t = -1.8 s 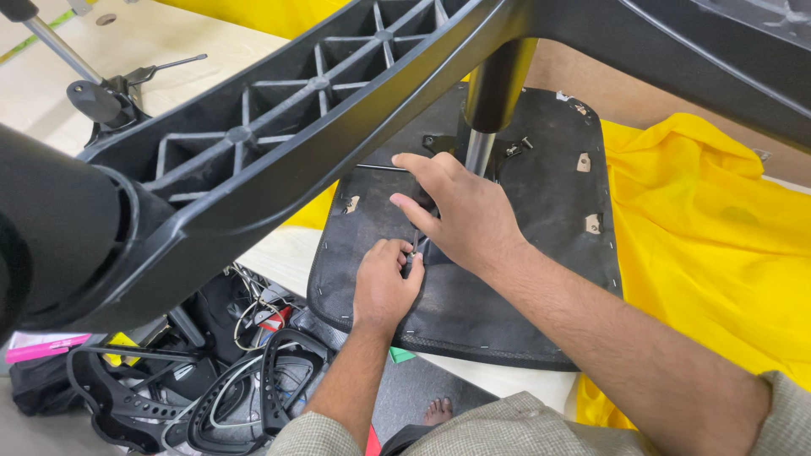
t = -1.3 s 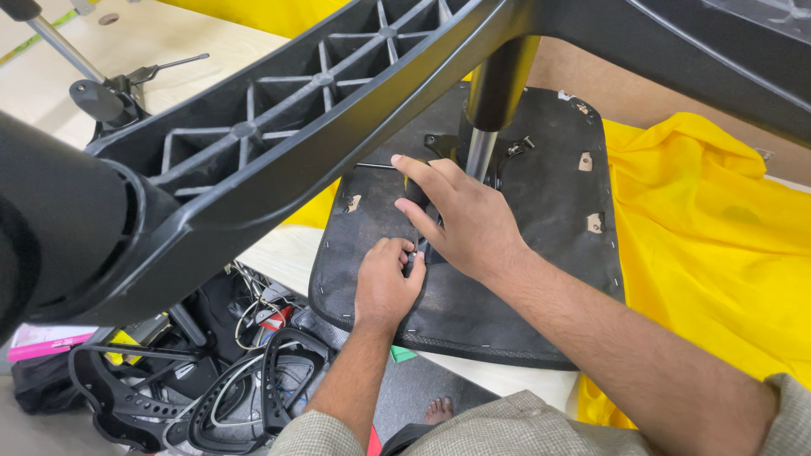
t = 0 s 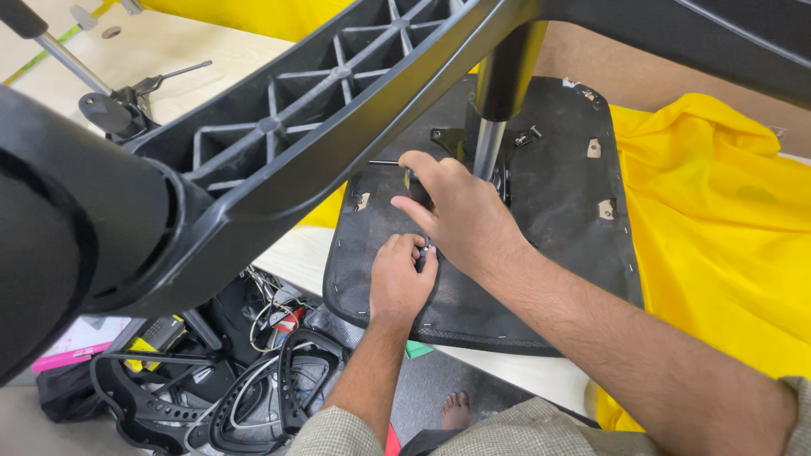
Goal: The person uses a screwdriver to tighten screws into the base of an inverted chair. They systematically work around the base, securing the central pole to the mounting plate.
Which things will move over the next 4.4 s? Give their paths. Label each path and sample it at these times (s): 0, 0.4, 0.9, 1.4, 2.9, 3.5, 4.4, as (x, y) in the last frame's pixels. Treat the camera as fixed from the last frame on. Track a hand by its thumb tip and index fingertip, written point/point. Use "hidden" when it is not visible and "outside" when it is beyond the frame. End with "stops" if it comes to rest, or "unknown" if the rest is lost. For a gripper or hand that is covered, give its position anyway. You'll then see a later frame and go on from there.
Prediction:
black-handled screwdriver: (419, 198) (451, 191) (439, 205) (428, 201) (423, 204) (448, 200) (615, 235)
small silver screw: (424, 251) (425, 250) (426, 250) (426, 249) (425, 248) (428, 247) (448, 253)
left hand: (432, 253)/(422, 248) (432, 252)/(422, 246) (433, 254)/(424, 245) (434, 254)/(425, 244) (436, 253)/(426, 244) (437, 250)/(428, 243) (448, 274)/(438, 252)
right hand: (398, 208)/(410, 164) (424, 182)/(475, 154) (435, 218)/(436, 189) (422, 218)/(439, 189) (408, 204)/(453, 193) (435, 187)/(478, 178) (590, 234)/(635, 227)

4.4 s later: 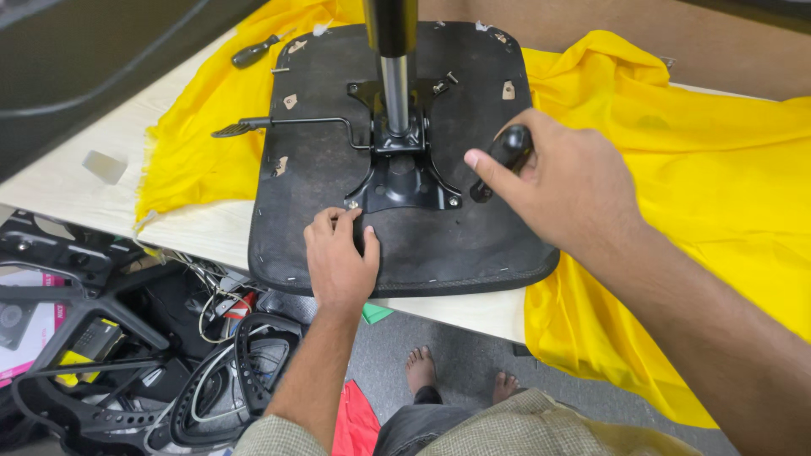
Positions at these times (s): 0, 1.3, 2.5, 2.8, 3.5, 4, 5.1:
black-handled screwdriver: (499, 162) (551, 188) (469, 146) (490, 134) (531, 141) (581, 163) (516, 107)
black star-shaped wheeled chair base: (89, 63) (89, 63) (89, 63) (89, 63) (89, 63) (89, 63) (311, 54)
left hand: (369, 231)/(357, 211) (421, 308)/(372, 282) (308, 117)/(296, 106) (352, 112)/(333, 110) (485, 173)/(471, 157) (498, 168)/(483, 151) (335, 42)/outside
right hand: (474, 163)/(518, 152) (538, 197)/(567, 171) (442, 153)/(475, 130) (463, 131)/(497, 131) (510, 155)/(524, 135) (563, 181)/(568, 155) (492, 117)/(512, 109)

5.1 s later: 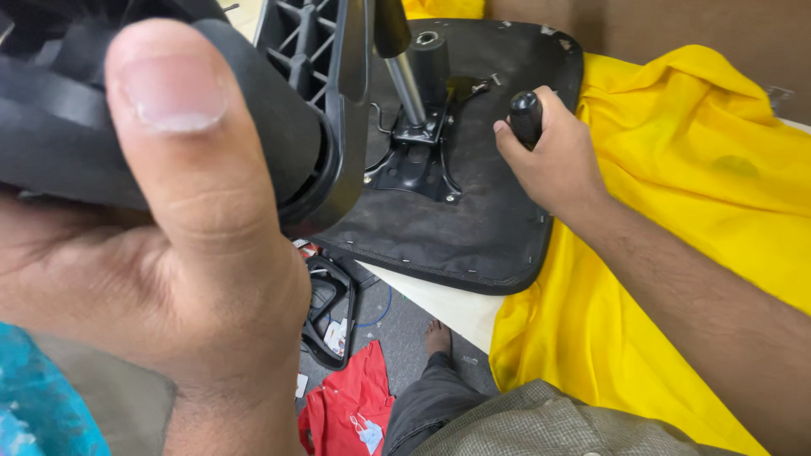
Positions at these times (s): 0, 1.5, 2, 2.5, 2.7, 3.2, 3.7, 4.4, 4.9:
black-handled screwdriver: (526, 122) (480, 122) (499, 166) (526, 235) (503, 223) (506, 230) (501, 229) stops
black chair seat with mounting plate and pole: (421, 149) (421, 149) (421, 149) (421, 149) (421, 149) (421, 149) (423, 142) (428, 128) (430, 129)
black star-shaped wheeled chair base: (317, 63) (245, 74) (217, 71) (199, 76) (199, 76) (199, 76) outside outside outside
left hand: (183, 101)/(70, 20) outside/(39, 119) (86, 276)/(156, 175) (414, 283)/(392, 284) (405, 262)/(385, 257) (417, 14)/outside outside outside outside
right hand: (498, 129)/(524, 123) (477, 137)/(495, 116) (502, 181)/(508, 164) (490, 235)/(494, 227) (488, 236)/(497, 227) (495, 239)/(503, 226) (492, 242)/(499, 227) (492, 234)/(495, 219) (485, 239)/(489, 225)

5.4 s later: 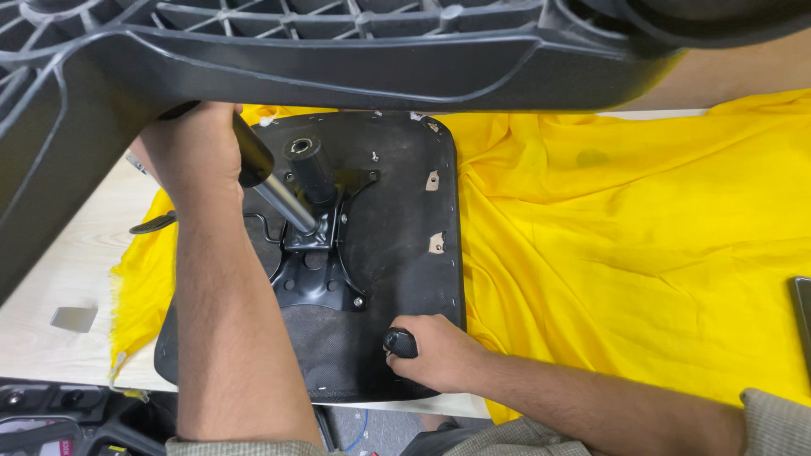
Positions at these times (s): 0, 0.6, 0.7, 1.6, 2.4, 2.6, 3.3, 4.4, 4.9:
black-handled screwdriver: (402, 343) (426, 314) (427, 297) (458, 267) (452, 268) (448, 266) (446, 265) (445, 273) (449, 275)
black chair seat with mounting plate and pole: (314, 253) (308, 258) (307, 266) (311, 273) (322, 266) (320, 266) (309, 270) stops
black star-shaped wheeled chair base: (76, 38) (62, 74) (62, 92) (25, 148) stops
left hand: (233, 86)/(201, 84) (215, 89)/(200, 98) (217, 94)/(193, 88) (404, 340)/(383, 325) (438, 292)/(412, 278) stops
right hand: (392, 362)/(395, 351) (396, 317)/(401, 308) (398, 303)/(405, 295) (443, 277)/(445, 266) (431, 272)/(432, 263) (435, 275)/(429, 258) (429, 272)/(430, 262) (429, 282)/(426, 268) (433, 286)/(426, 271)

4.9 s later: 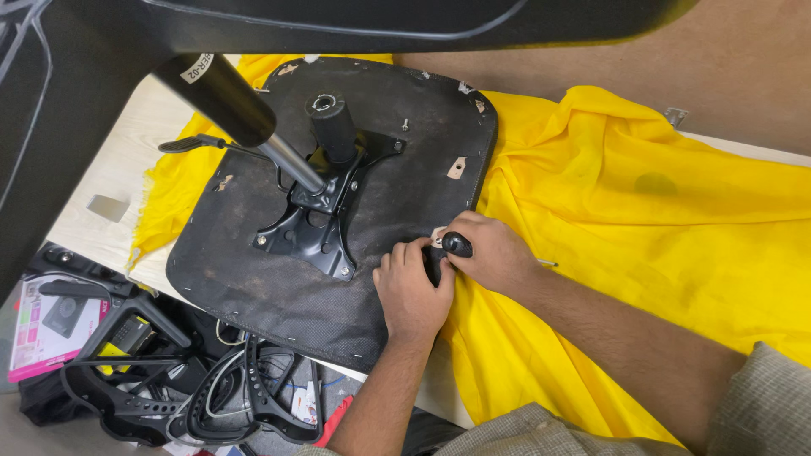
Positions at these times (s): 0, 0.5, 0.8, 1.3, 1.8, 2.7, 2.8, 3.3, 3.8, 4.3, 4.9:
black-handled screwdriver: (466, 248) (461, 230) (504, 200) (480, 188) (470, 188) (467, 170) (465, 169) (467, 170) (477, 174) (479, 175) (452, 177)
left hand: (446, 262)/(428, 244) (445, 245)/(441, 234) stops
right hand: (447, 255)/(444, 238) (444, 238)/(449, 223) (499, 158)/(490, 176) (515, 133)/(485, 156) (489, 138)/(462, 168) (465, 162)/(463, 112) (465, 163)/(462, 115) (469, 163)/(467, 119) (481, 162)/(485, 121) (485, 161)/(489, 121) (443, 175)/(449, 127)

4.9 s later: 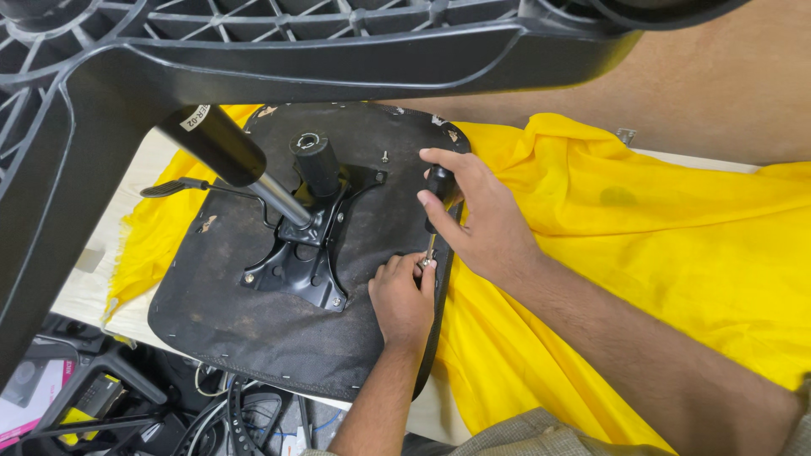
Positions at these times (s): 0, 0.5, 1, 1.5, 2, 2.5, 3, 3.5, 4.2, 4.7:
black-handled screwdriver: (436, 203) (436, 204) (432, 207) (437, 210) (440, 210) (438, 220) (429, 216) (426, 224) (422, 227) (405, 208)
right hand: (427, 201)/(430, 158) (426, 203)/(429, 160) (420, 209)/(418, 167) (430, 207)/(429, 169) (427, 213)/(425, 169) (423, 229)/(425, 184) (404, 225)/(395, 171) (410, 225)/(387, 168) (402, 226)/(386, 175) (393, 225)/(387, 176)

